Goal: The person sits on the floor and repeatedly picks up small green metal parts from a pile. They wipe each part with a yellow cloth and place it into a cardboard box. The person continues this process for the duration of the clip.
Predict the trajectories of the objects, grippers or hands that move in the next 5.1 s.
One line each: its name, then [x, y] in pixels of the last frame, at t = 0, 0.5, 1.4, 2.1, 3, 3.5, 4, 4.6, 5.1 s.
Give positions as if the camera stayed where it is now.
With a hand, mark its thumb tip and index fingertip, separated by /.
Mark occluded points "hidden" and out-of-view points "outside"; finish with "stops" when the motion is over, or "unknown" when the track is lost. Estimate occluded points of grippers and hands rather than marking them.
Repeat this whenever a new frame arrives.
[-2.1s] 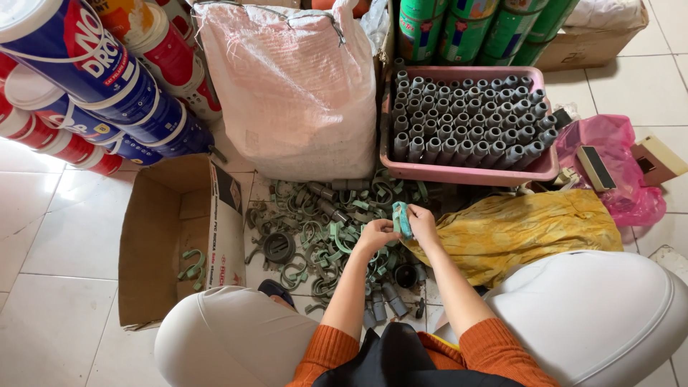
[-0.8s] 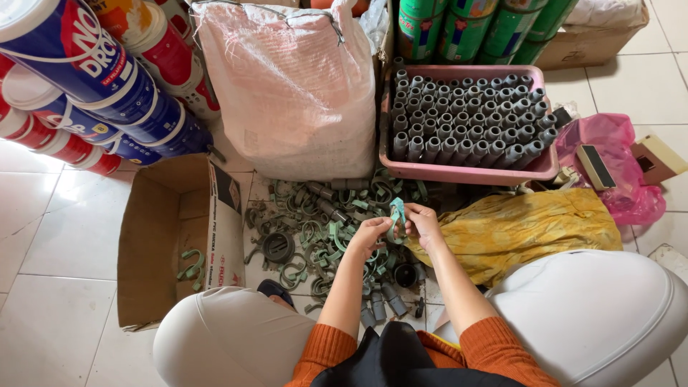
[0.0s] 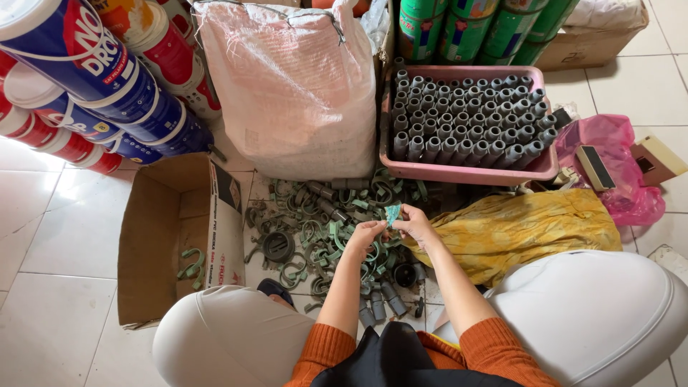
yellow cloth with teal corner: [514, 230] [514, 229] [513, 232] [507, 235] [488, 236] [504, 233] [507, 230] [515, 232] [523, 234]
green pipe clamp: [389, 220] [392, 225] [394, 222] [249, 214] [191, 271] stops
green pipe clamp: hidden hidden hidden hidden hidden hidden hidden [375, 223] [386, 210]
left hand: [384, 222]/[385, 227] [388, 224]/[390, 228] [392, 228]/[393, 221] [247, 225]/[240, 221] [293, 252]/[291, 249] [302, 268]/[302, 263] [296, 257]/[296, 259] [385, 228]/[380, 223] [392, 225]/[384, 222]
right hand: [391, 225]/[391, 215] [399, 220]/[396, 216] [400, 217]/[396, 212] [408, 223]/[405, 219] [392, 210]/[395, 202] [409, 205]/[407, 195] [397, 204]/[395, 199] [385, 210]/[389, 197] [416, 208]/[418, 192]

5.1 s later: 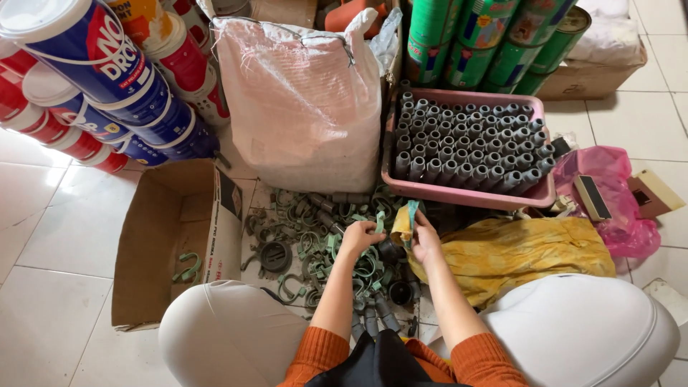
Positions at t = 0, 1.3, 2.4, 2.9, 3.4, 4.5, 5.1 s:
green pipe clamp: [380, 223] [382, 239] [387, 233] [388, 230] [383, 234] [374, 236] [376, 240]
left hand: [385, 237]/[377, 234] [384, 249]/[381, 243] [392, 242]/[391, 238] [387, 237]/[389, 234] [385, 240]/[386, 238] [375, 233]/[371, 229] [375, 231]/[367, 237]
right hand: [409, 222]/[412, 207] [389, 225]/[389, 226] [399, 218]/[396, 219] [397, 217]/[397, 219] [391, 229]/[392, 223] [371, 243]/[373, 242] [374, 238]/[375, 239]

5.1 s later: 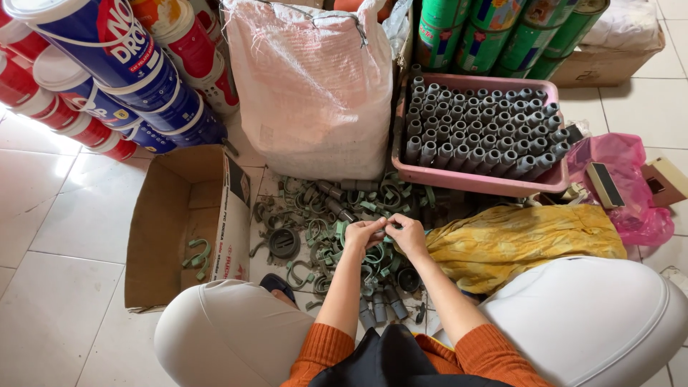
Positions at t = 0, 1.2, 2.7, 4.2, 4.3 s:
left hand: [386, 219]/[378, 225] [400, 233]/[397, 226] [400, 244]/[395, 236] [399, 232]/[398, 228] [398, 233]/[395, 229]
right hand: [384, 226]/[386, 227] [403, 212]/[401, 211] [400, 222]/[401, 222] [400, 220]/[405, 207] [401, 219]/[407, 206]

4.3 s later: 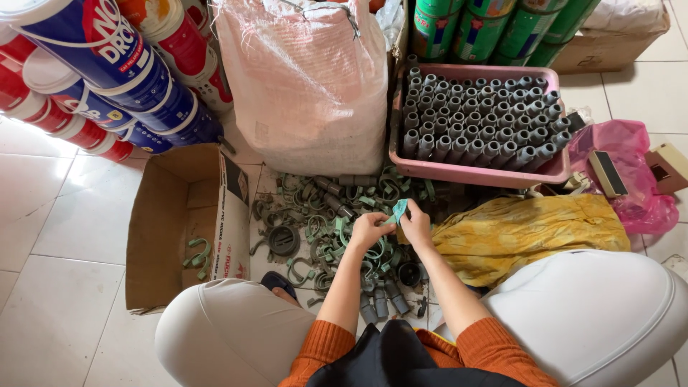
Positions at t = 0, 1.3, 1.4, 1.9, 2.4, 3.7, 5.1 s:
green pipe clamp: [392, 218] [393, 213] [394, 215] [394, 212] [387, 219] [382, 221] [384, 200]
left hand: [395, 227]/[393, 222] [397, 221]/[397, 217] [396, 221]/[396, 218] [391, 217]/[392, 219] [384, 216]/[385, 222] [377, 217]/[377, 223] [375, 212]/[372, 201]
right hand: [399, 212]/[404, 199] [398, 206]/[398, 202] [401, 207]/[402, 202] [396, 211]/[400, 203] [394, 221]/[395, 208] [406, 206]/[406, 200] [384, 212]/[382, 214]

